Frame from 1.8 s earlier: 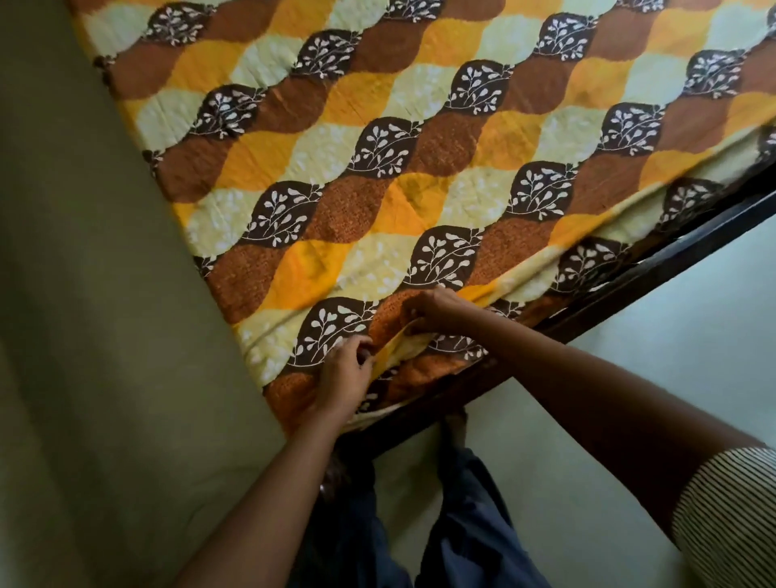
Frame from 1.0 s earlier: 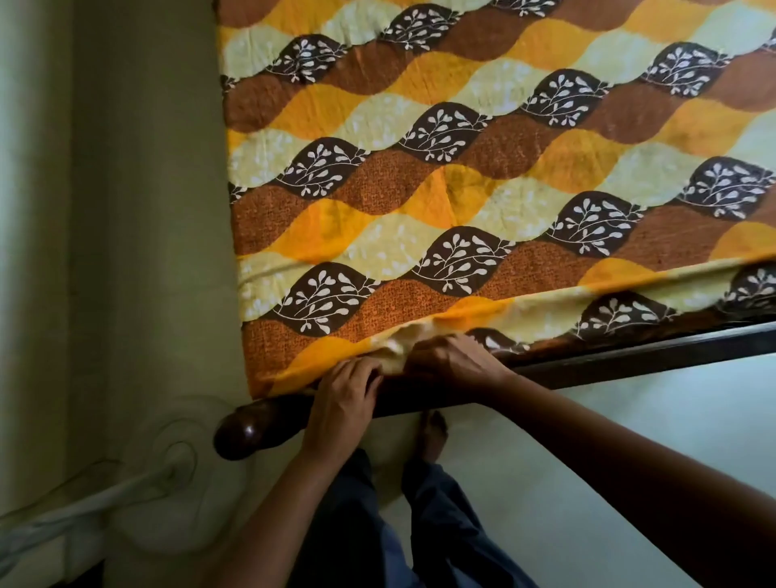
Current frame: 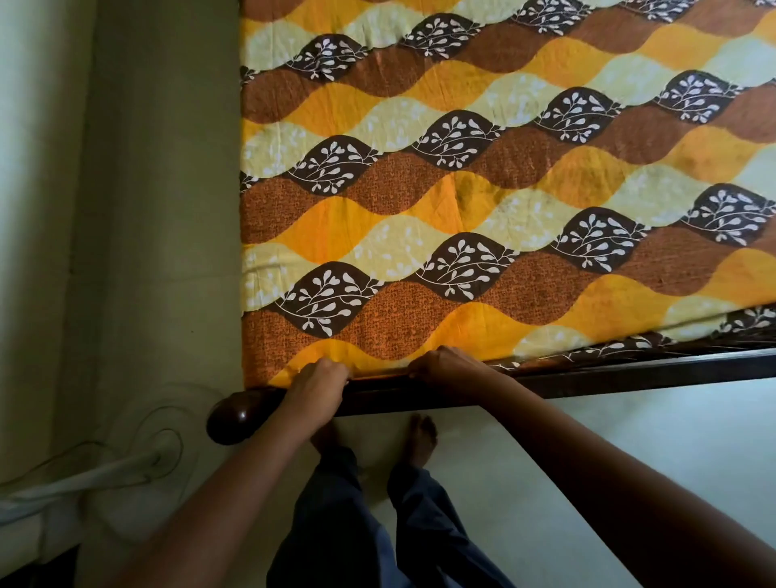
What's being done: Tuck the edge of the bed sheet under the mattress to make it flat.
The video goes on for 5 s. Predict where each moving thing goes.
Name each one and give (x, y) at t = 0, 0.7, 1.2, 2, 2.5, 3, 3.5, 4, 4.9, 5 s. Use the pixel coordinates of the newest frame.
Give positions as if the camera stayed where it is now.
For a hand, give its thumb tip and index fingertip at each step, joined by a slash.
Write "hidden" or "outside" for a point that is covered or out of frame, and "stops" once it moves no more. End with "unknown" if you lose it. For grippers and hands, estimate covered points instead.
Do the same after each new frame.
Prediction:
orange and brown patterned bed sheet: (491, 176) (516, 174) (594, 175) (675, 178) (666, 167) (637, 153) (675, 133) outside outside outside
left hand: (342, 373)/(345, 379) (399, 379)/(402, 373) (636, 347)/(630, 340) (662, 346)/(675, 330) (652, 344)/(638, 342) (684, 345)/(647, 356) outside outside outside outside
right hand: (415, 369)/(409, 370) (458, 365)/(450, 362) (688, 351)/(678, 342) (698, 343)/(705, 337) (693, 344)/(682, 334) (683, 335)/(663, 336) outside outside outside outside

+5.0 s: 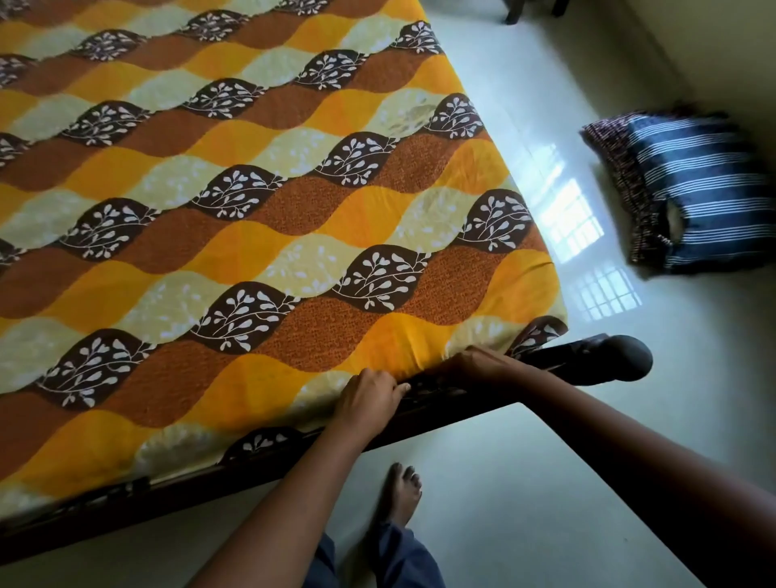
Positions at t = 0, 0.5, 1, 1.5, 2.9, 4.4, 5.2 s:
orange and brown patterned bed sheet: (249, 230) (309, 224) (314, 206) (326, 189) (296, 100) outside outside
left hand: (404, 384)/(389, 394) (490, 346)/(487, 356) (492, 359)/(494, 358) (478, 312)/(458, 277) (494, 353)/(479, 342) outside (383, 9)/(358, 1)
right hand: (445, 384)/(427, 378) (517, 355)/(517, 347) (518, 354)/(510, 353) (477, 265)/(472, 245) (615, 292)/(601, 283) outside outside

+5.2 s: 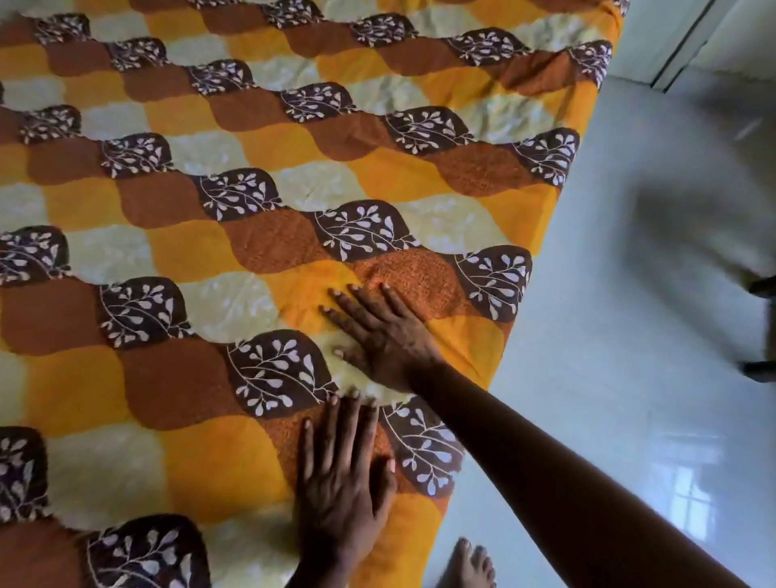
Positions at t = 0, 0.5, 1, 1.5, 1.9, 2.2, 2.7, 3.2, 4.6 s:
orange and brown patterned bed sheet: (267, 236) (274, 244) (278, 276) (332, 298) (352, 292) (364, 289) (360, 243) (359, 144) outside
left hand: (386, 460)/(368, 402) (386, 452)/(367, 401) (387, 454)/(367, 401) (449, 471)/(455, 414) (450, 471)/(452, 417) (445, 475)/(450, 418) (458, 450)/(457, 397) (438, 237)/(413, 212) (525, 65)/(491, 90)
right hand: (339, 348)/(330, 310) (460, 274)/(472, 237) (452, 362)/(462, 314) (508, 335)/(498, 340) (530, 314)/(518, 313) (521, 286)/(522, 291) (555, 310)/(542, 304) (433, 238)/(417, 214) (535, 17)/(514, 31)

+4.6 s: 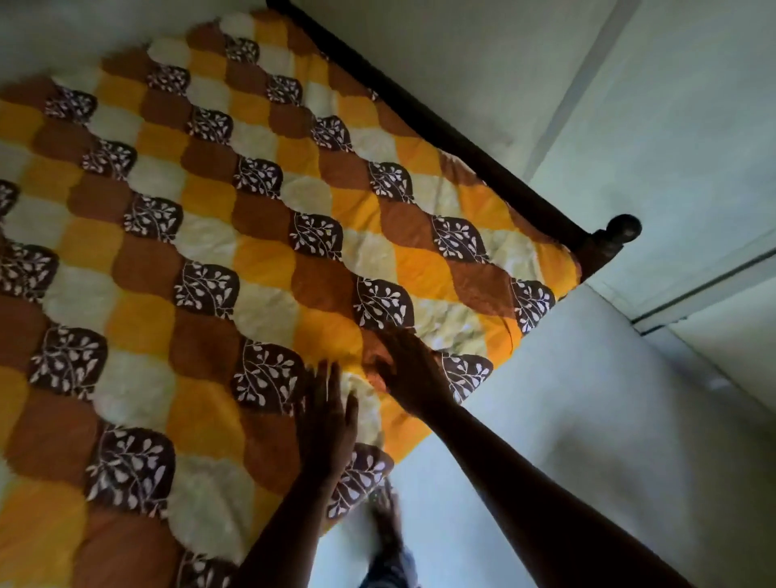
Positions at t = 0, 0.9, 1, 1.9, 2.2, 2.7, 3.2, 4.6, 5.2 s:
orange and brown patterned bed sheet: (218, 285) (298, 272) (306, 271) (369, 237) (394, 222) (407, 196) (419, 185) (355, 155) (357, 165)

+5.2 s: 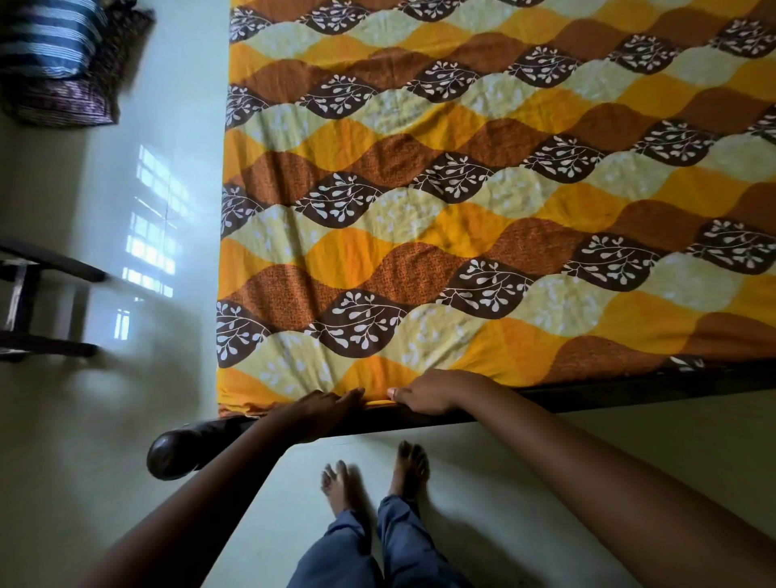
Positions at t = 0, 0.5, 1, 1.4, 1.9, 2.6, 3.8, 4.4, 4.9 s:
orange and brown patterned bed sheet: (485, 194) (494, 198) (545, 188) (560, 184) (565, 183) (558, 191) (523, 186) (484, 185) (466, 157)
left hand: (347, 401)/(354, 371) (371, 400)/(373, 397) (530, 376)/(533, 361) (550, 374)/(538, 380) (563, 384)/(533, 369) (442, 396)/(445, 382) (362, 413)/(364, 396) unknown
right hand: (388, 396)/(405, 386) (444, 391)/(437, 384) (584, 370)/(567, 362) (583, 372)/(561, 369) (575, 372)/(562, 373) (478, 385)/(467, 366) (448, 378)/(449, 376) (386, 392)/(376, 391) (388, 294)/(375, 290)

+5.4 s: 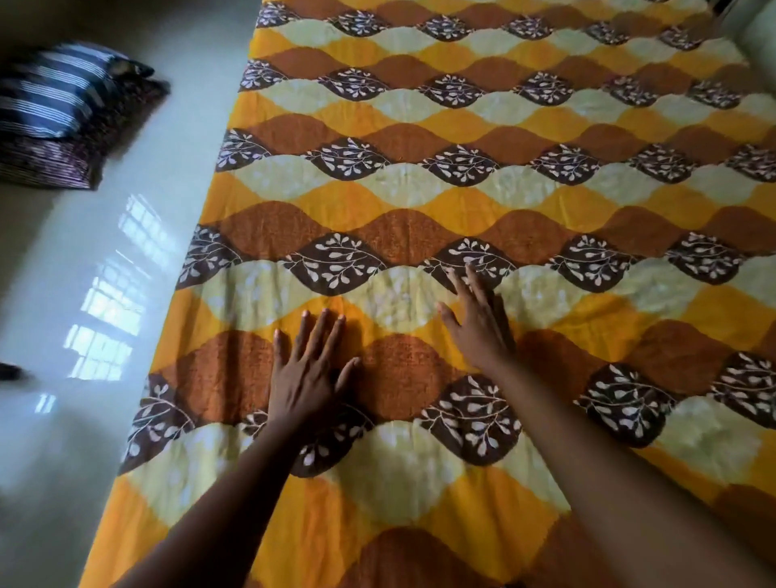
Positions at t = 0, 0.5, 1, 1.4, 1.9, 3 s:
orange and brown patterned bed sheet: (473, 285) (430, 269) (363, 309) (281, 354) (241, 336) (185, 360)
left hand: (359, 358)/(338, 319) (338, 348)/(327, 313) (166, 404)/(153, 381) (109, 425)/(169, 421) (109, 436)/(161, 423) (86, 479)/(119, 496)
right hand: (438, 302)/(454, 268) (392, 280)/(409, 247) (257, 354)/(287, 316) (156, 410)/(204, 363) (146, 377)/(153, 345) (123, 434)/(126, 434)

